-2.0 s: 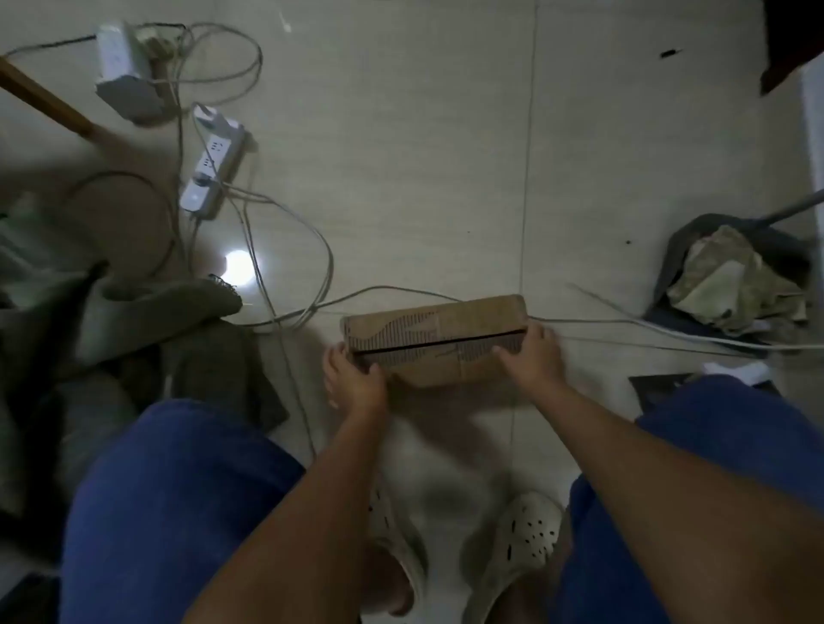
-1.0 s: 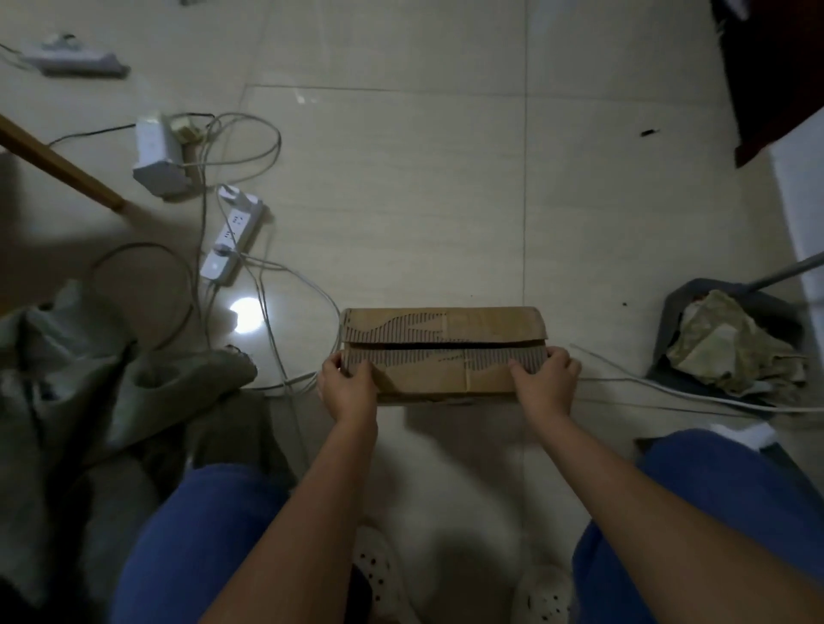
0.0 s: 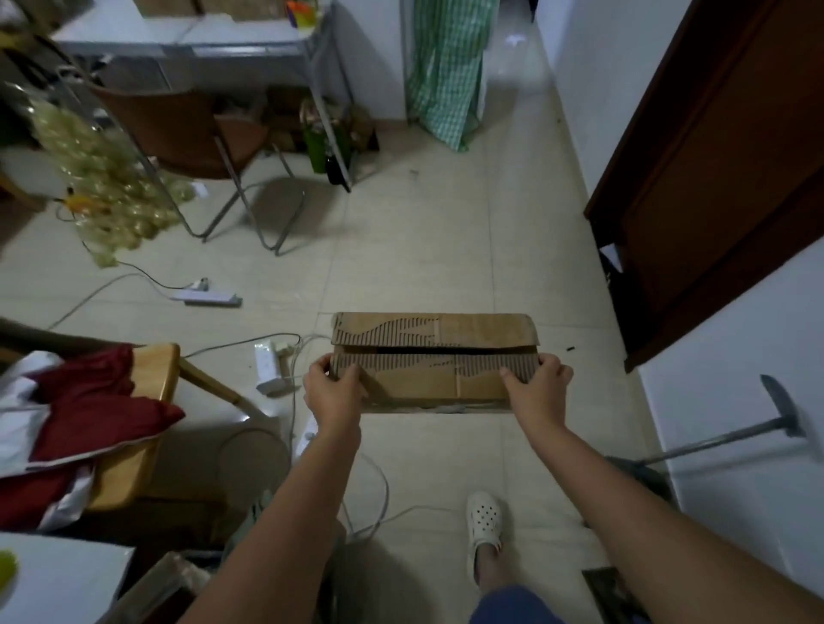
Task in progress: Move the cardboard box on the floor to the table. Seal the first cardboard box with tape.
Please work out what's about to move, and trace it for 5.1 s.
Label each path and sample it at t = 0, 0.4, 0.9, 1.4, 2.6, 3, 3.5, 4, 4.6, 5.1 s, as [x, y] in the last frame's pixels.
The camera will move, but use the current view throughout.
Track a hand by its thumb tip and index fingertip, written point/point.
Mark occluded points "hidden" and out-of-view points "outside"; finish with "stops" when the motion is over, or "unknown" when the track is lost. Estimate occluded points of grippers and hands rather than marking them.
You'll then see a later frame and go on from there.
long cardboard box with torn top flaps: [435, 359] [453, 245] [410, 156] [361, 102] [304, 27] [273, 9] [257, 0] outside [244, 1] outside
left hand: [352, 365]/[338, 354] [381, 255]/[365, 251] [347, 163]/[335, 159] [304, 101]/[293, 103] [262, 30]/[252, 35] [234, 13]/[225, 18] [218, 0]/[212, 6] outside outside [238, 2]/outside
right hand: [504, 367]/[535, 360] [516, 243]/[544, 236] [463, 147]/[489, 142] [406, 94]/[430, 92] [334, 14]/[351, 14] outside outside outside outside outside/[283, 3]

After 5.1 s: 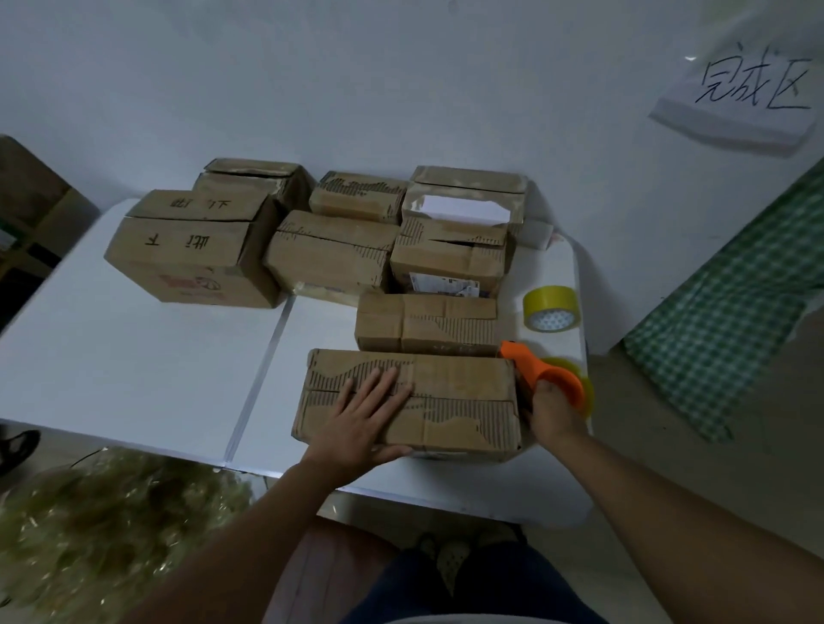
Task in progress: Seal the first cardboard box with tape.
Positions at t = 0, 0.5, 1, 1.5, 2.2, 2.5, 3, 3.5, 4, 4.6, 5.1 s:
long cardboard box with torn top flaps: [409, 403] [411, 401] [471, 418] [470, 429] stops
orange and blue tape dispenser: [547, 378] [557, 361] [510, 340] [503, 398] [498, 402] [504, 401] [506, 405] [501, 402] [502, 388] [491, 390] [515, 394]
left hand: [411, 445]/[406, 384] [414, 443]/[408, 384] [472, 463]/[470, 398] [472, 462]/[466, 403] [440, 376]/[458, 384] [450, 367]/[470, 374] [466, 403]/[475, 398] [459, 392]/[469, 395] [433, 357]/[443, 366] [420, 344]/[433, 355] [388, 321]/[392, 353]
right hand: [507, 376]/[509, 375] [569, 383]/[570, 372] [524, 330]/[537, 346] [511, 378]/[532, 395] [513, 382]/[520, 390] [521, 383]/[524, 391] [536, 390]/[530, 398] [529, 388]/[526, 398] [497, 359]/[517, 383] [478, 351]/[500, 383] [495, 356]/[528, 393]

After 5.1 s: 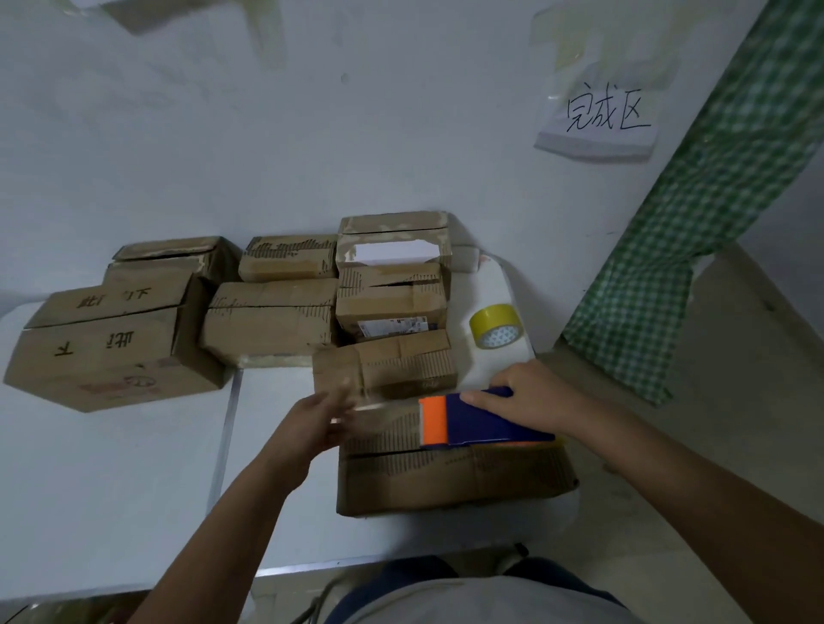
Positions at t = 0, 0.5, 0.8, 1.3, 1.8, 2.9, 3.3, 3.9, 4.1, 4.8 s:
long cardboard box with torn top flaps: [453, 461] [453, 461] [453, 461] [453, 461] [453, 461] [454, 458] [448, 454] [397, 457] [395, 456] [349, 461]
orange and blue tape dispenser: [485, 419] [464, 431] [449, 438] [443, 441] [449, 439] [463, 440] [534, 428] [480, 438] [502, 434] [477, 452]
left hand: [349, 379]/[360, 410] [317, 435]/[324, 446] [310, 445]/[321, 457] [335, 449]/[344, 463] [355, 482]/[354, 477] [397, 513]/[383, 416] [385, 512]/[372, 415] [382, 444]/[361, 398] [383, 449]/[361, 399] [375, 441]/[367, 400]
right hand: [460, 392]/[497, 417] [439, 411]/[476, 423] [418, 421]/[460, 421] [417, 422]/[456, 421] [419, 436]/[451, 420] [431, 437]/[467, 425] [493, 419]/[533, 416] [439, 430]/[483, 416] [460, 424]/[498, 417] [449, 445]/[469, 440]

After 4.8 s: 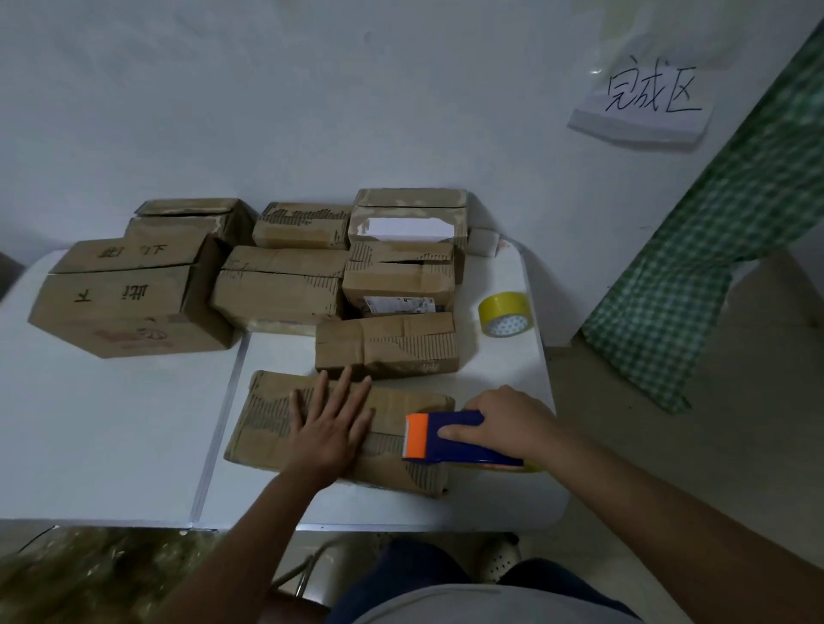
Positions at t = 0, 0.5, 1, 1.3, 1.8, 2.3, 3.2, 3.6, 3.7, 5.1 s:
long cardboard box with torn top flaps: [341, 432] [331, 427] [330, 428] [330, 428] [332, 427] [322, 423] [273, 401] [270, 391] [269, 392] [263, 397]
orange and blue tape dispenser: [466, 439] [515, 448] [513, 451] [543, 457] [504, 460] [494, 412] [470, 428] [466, 427] [468, 425] [410, 423]
left hand: [367, 416]/[363, 375] [358, 412]/[355, 372] [422, 434]/[413, 387] [422, 436]/[411, 387] [445, 431]/[418, 390] [427, 458]/[411, 406] [290, 489]/[286, 427] [297, 495]/[279, 421] [303, 481]/[282, 417] [340, 413]/[353, 415]
right hand: [438, 429]/[460, 426] [491, 430]/[512, 441] [498, 435]/[506, 442] [526, 442]/[537, 453] [481, 439]/[503, 452] [490, 409]/[492, 385] [355, 472]/[344, 470] [425, 431]/[439, 411] [443, 439]/[470, 420] [394, 393]/[416, 409]

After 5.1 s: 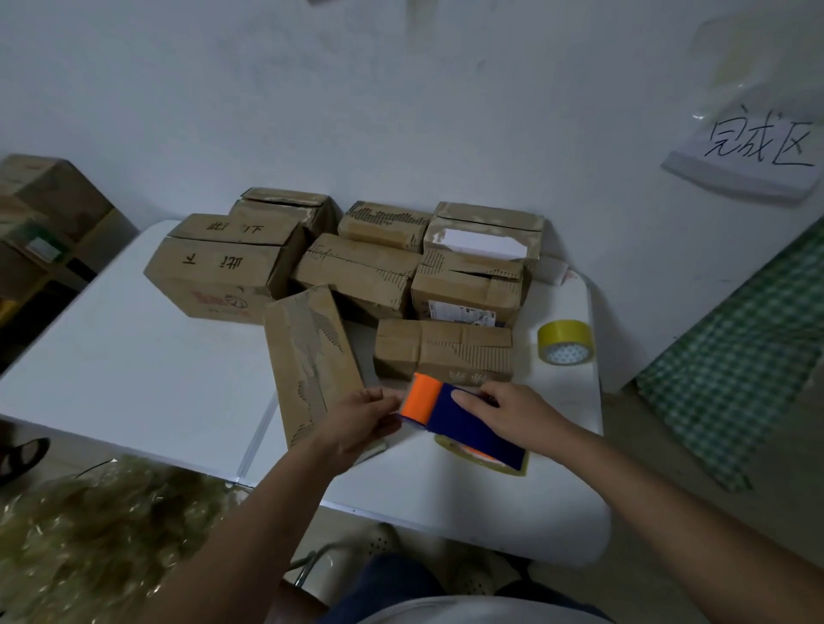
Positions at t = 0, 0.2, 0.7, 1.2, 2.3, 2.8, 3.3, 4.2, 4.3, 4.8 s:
long cardboard box with torn top flaps: [319, 373] [319, 373] [319, 373] [319, 373] [319, 373] [319, 373] [312, 379] [307, 382] [308, 382] [297, 391]
orange and blue tape dispenser: [463, 422] [459, 422] [461, 424] [445, 406] [394, 437] [393, 443] [396, 444] [435, 441] [436, 440] [430, 433]
left hand: [398, 400]/[409, 404] [391, 404]/[404, 411] [277, 426]/[286, 433] [270, 465]/[271, 472] [254, 455]/[226, 471] [250, 456]/[228, 469] [305, 421]/[305, 387] [327, 430]/[328, 393] [329, 427]/[331, 392] [347, 430]/[355, 429]
right hand: [454, 389]/[470, 411] [441, 390]/[460, 410] [424, 405]/[455, 408] [405, 401]/[452, 397] [360, 424]/[406, 423] [363, 427]/[404, 429] [364, 425]/[405, 430] [404, 424]/[446, 429] [406, 427]/[444, 431] [406, 421]/[433, 413]

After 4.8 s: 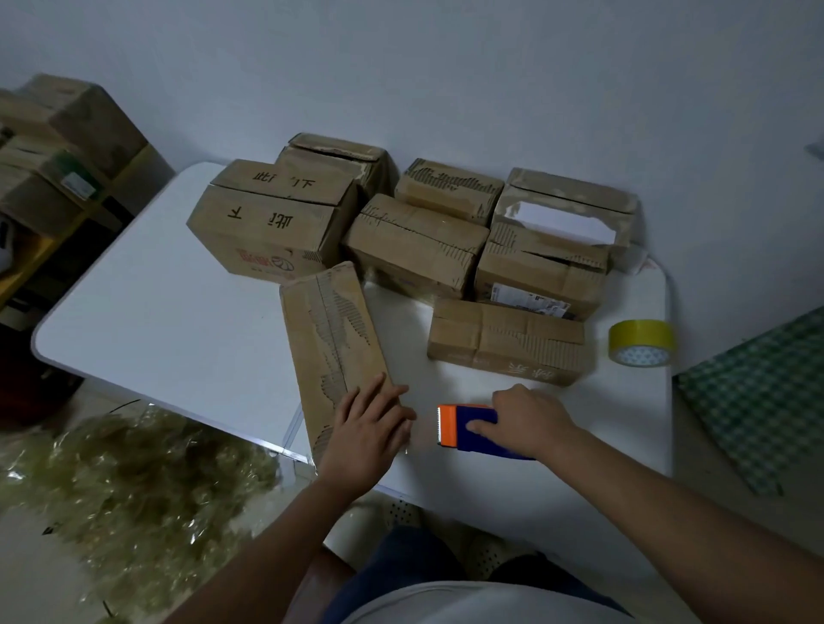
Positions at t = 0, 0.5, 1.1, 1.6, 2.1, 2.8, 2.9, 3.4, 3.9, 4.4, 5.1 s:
orange and blue tape dispenser: [489, 430] [521, 411] stops
left hand: [405, 421]/[410, 418] [404, 421]/[407, 415] [405, 423]/[406, 412] [394, 426]/[385, 386] [399, 449]/[387, 391] [391, 455]/[388, 392] [389, 454]/[386, 391] [391, 452]/[386, 390] [392, 449]/[386, 390] [347, 394]/[342, 366] [300, 475]/[304, 480]
right hand: [467, 417]/[494, 410] [506, 398]/[532, 399] [436, 415]/[432, 425] [449, 416]/[446, 422] [448, 414]/[445, 419] [411, 405]/[408, 412] [408, 406]/[406, 412] [405, 406]/[399, 394] [407, 439]/[402, 396] [394, 442]/[393, 375] [347, 464]/[324, 414]

